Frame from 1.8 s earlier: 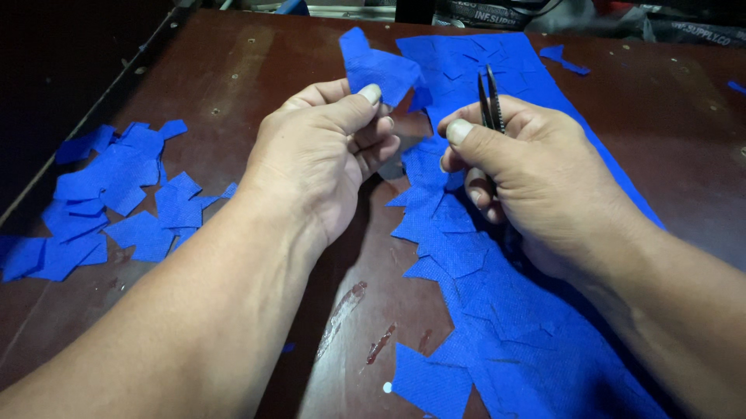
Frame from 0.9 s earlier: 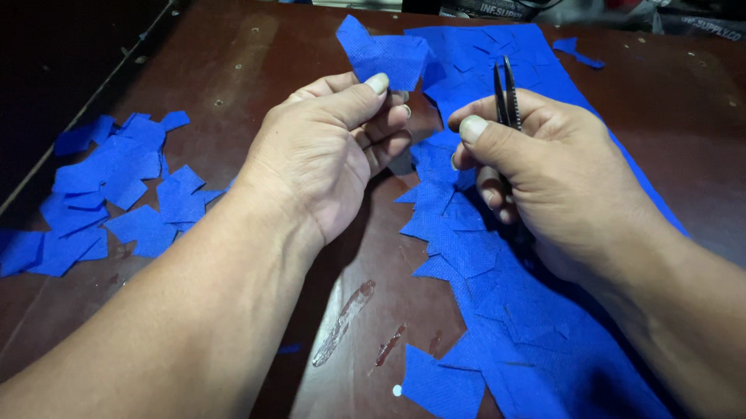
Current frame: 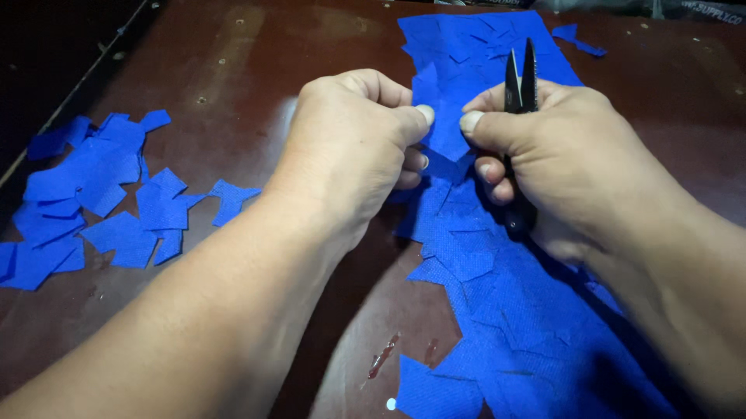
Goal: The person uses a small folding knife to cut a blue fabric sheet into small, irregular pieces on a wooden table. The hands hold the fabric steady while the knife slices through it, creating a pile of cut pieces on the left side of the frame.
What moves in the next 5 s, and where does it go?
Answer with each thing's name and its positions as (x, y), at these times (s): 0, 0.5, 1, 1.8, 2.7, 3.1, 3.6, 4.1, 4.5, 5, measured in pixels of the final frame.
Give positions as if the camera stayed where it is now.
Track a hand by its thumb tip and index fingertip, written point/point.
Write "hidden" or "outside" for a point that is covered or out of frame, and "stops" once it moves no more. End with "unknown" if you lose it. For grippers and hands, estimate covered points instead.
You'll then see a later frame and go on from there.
black thread snips: (520, 137) (527, 134) (526, 133) (511, 143) (497, 164) (497, 169) stops
small blue fabric piece: (443, 126) (435, 113) (434, 110) (406, 88) (405, 94) (411, 99) stops
left hand: (430, 110)/(412, 118) (410, 98)/(406, 109) (418, 103)/(414, 107) (392, 104)/(396, 94) (407, 102)/(393, 104) (411, 106)/(401, 109) (419, 111)/(411, 112) (416, 125)/(408, 101) (418, 129)/(406, 95) (419, 132)/(409, 97)
right hand: (459, 123)/(473, 116) (472, 116)/(487, 100) (470, 117)/(486, 98) (495, 78)/(451, 87) (455, 126)/(435, 160) (456, 138)/(439, 164) stops

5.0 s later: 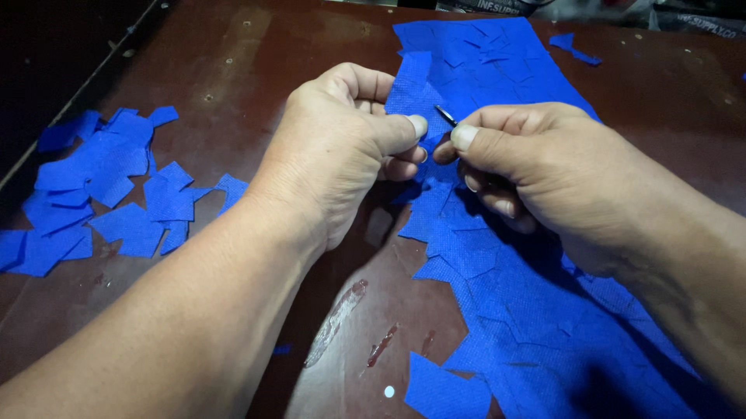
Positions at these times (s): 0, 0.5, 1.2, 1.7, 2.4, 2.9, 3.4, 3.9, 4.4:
left hand: (421, 132)/(412, 99) (431, 116)/(417, 105) (411, 100)/(406, 101) (411, 102)/(405, 106) (416, 103)/(414, 108) (417, 103)/(410, 107) (410, 101)/(406, 107) (419, 101)/(414, 112) (406, 103)/(405, 100)
right hand: (456, 143)/(442, 163) (461, 144)/(444, 158) (454, 136)/(433, 167) (448, 141)/(434, 175) (444, 149)/(433, 176) (447, 142)/(432, 171) (446, 142)/(434, 171) (446, 142)/(432, 168) (463, 126)/(438, 158)

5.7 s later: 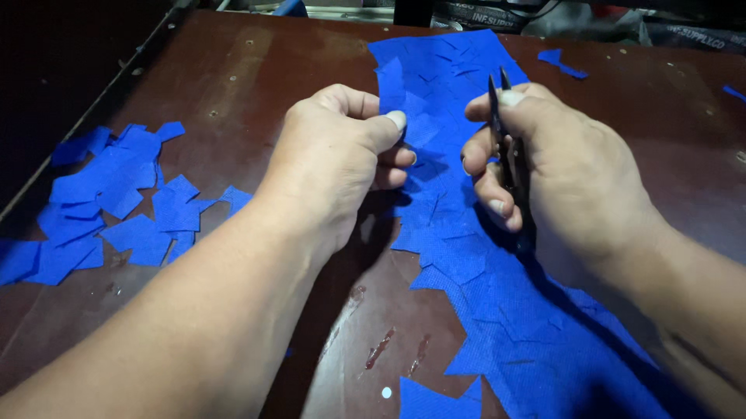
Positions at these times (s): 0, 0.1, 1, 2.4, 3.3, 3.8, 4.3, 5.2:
black thread snips: (513, 161) (504, 162) (462, 184) (464, 187) (465, 187) (466, 186) (471, 182) (491, 182)
small blue fabric piece: (404, 107) (404, 107) (404, 102) (415, 107) (417, 109) (418, 110) (417, 108) (424, 124)
left hand: (403, 116)/(389, 116) (403, 117)/(392, 109) (412, 116)/(393, 117) (426, 122)/(400, 133) (428, 126)/(402, 138) (429, 131)/(399, 138) (417, 121)/(399, 130) (413, 111)/(405, 133)
right hand: (501, 99)/(472, 113) (486, 95)/(454, 117) (431, 130)/(406, 166) (431, 129)/(435, 171) (434, 130)/(441, 170) (437, 132)/(440, 168) (446, 121)/(432, 157) (468, 139)/(438, 169)

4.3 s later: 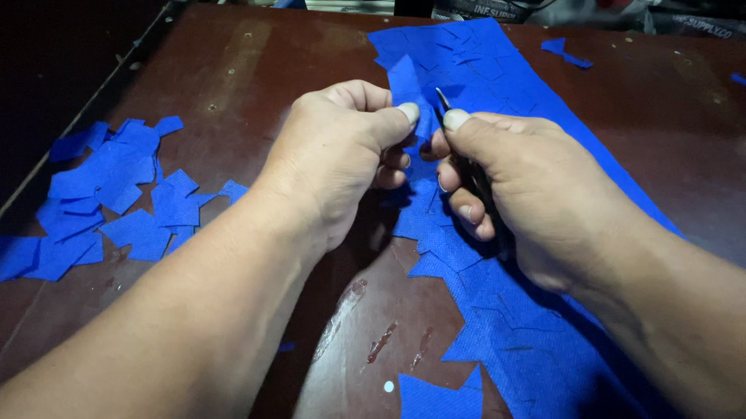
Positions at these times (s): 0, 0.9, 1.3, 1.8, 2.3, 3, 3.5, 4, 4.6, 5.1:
black thread snips: (473, 173) (493, 173) (490, 174) (486, 176) (485, 178) (499, 167) (498, 153) (518, 163) (476, 172) (469, 172)
small blue fabric piece: (417, 98) (425, 114) (425, 124) (429, 132) (429, 135) (423, 119) (433, 134) (419, 113) (417, 100) (413, 102)
left hand: (417, 111)/(399, 121) (414, 101)/(405, 124) (420, 104)/(413, 125) (424, 116)/(422, 133) (430, 115)/(420, 138) (413, 106)/(408, 114) (438, 137)/(429, 128) (412, 100)/(399, 107) (414, 98)/(408, 104) (412, 95)/(406, 109)
right hand: (447, 110)/(433, 148) (470, 129)/(440, 161) (462, 123)/(437, 163) (458, 125)/(441, 162) (453, 127)/(448, 162) (475, 111)/(458, 139) (444, 145)/(458, 132) (516, 87)/(453, 123) (450, 112)/(419, 149) (449, 108)/(420, 147)

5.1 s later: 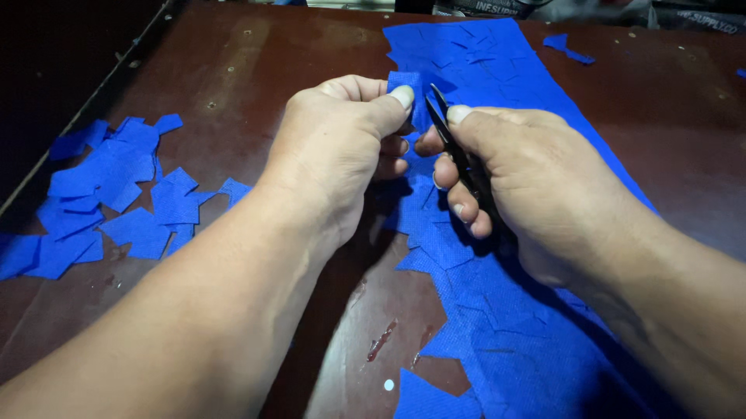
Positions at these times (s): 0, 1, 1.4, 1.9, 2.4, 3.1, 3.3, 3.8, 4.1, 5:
black thread snips: (470, 169) (469, 166) (464, 173) (463, 170) (466, 171) (471, 172) (493, 157) (495, 153) (506, 150) (510, 137)
small blue fabric piece: (413, 99) (424, 105) (398, 81) (425, 99) (438, 102) (440, 106) (409, 101) (439, 141) (444, 129) (440, 118)
left hand: (412, 92)/(405, 106) (424, 98)/(402, 117) (388, 77)/(380, 90) (422, 92)/(405, 116) (433, 90)/(408, 124) (430, 92)/(408, 120) (414, 106)/(386, 106) (427, 147)/(444, 121) (441, 131)/(429, 118) (425, 104)/(417, 109)
right hand: (449, 105)/(420, 145) (455, 107)/(443, 153) (442, 117)/(433, 156) (448, 108)/(437, 168) (449, 105)/(445, 156) (455, 121)/(462, 144) (480, 88)/(452, 122) (447, 118)/(453, 112) (455, 130)/(475, 109) (454, 122)/(475, 96)

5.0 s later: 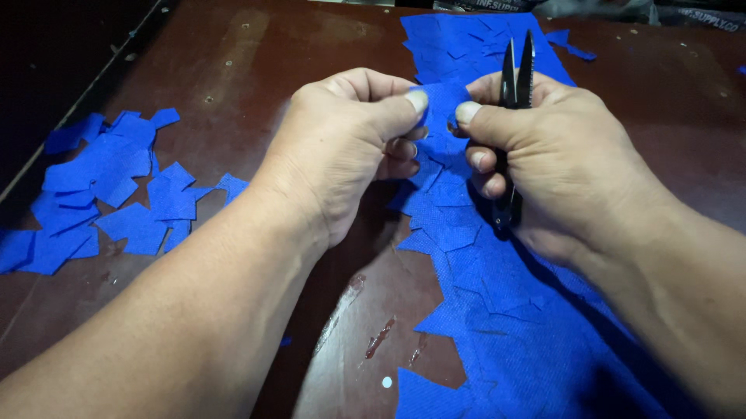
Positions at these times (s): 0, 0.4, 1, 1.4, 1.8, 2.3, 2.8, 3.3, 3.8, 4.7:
black thread snips: (511, 133) (514, 145) (508, 149) (507, 145) (508, 143) (487, 161) (469, 165) (489, 155) (503, 182) (504, 188)
small blue fabric piece: (441, 113) (434, 105) (426, 98) (442, 121) (452, 128) (417, 88) (408, 78) (416, 99) (427, 128) (433, 137)
left hand: (425, 98)/(417, 104) (410, 97)/(408, 82) (416, 116)/(410, 86) (422, 136)/(431, 100) (445, 127)/(440, 126) (411, 99)/(400, 95) (408, 92)/(386, 86) (406, 101)/(402, 89) (425, 115)/(430, 102) (433, 123)/(437, 113)
right hand: (454, 117)/(476, 91) (508, 72)/(467, 92) (505, 80)/(466, 94) (476, 103)/(466, 93) (462, 123)/(466, 90) (473, 104)/(442, 107) (458, 109)/(430, 130) (473, 101)/(437, 115) (467, 135)/(437, 185) (463, 145)/(442, 188)

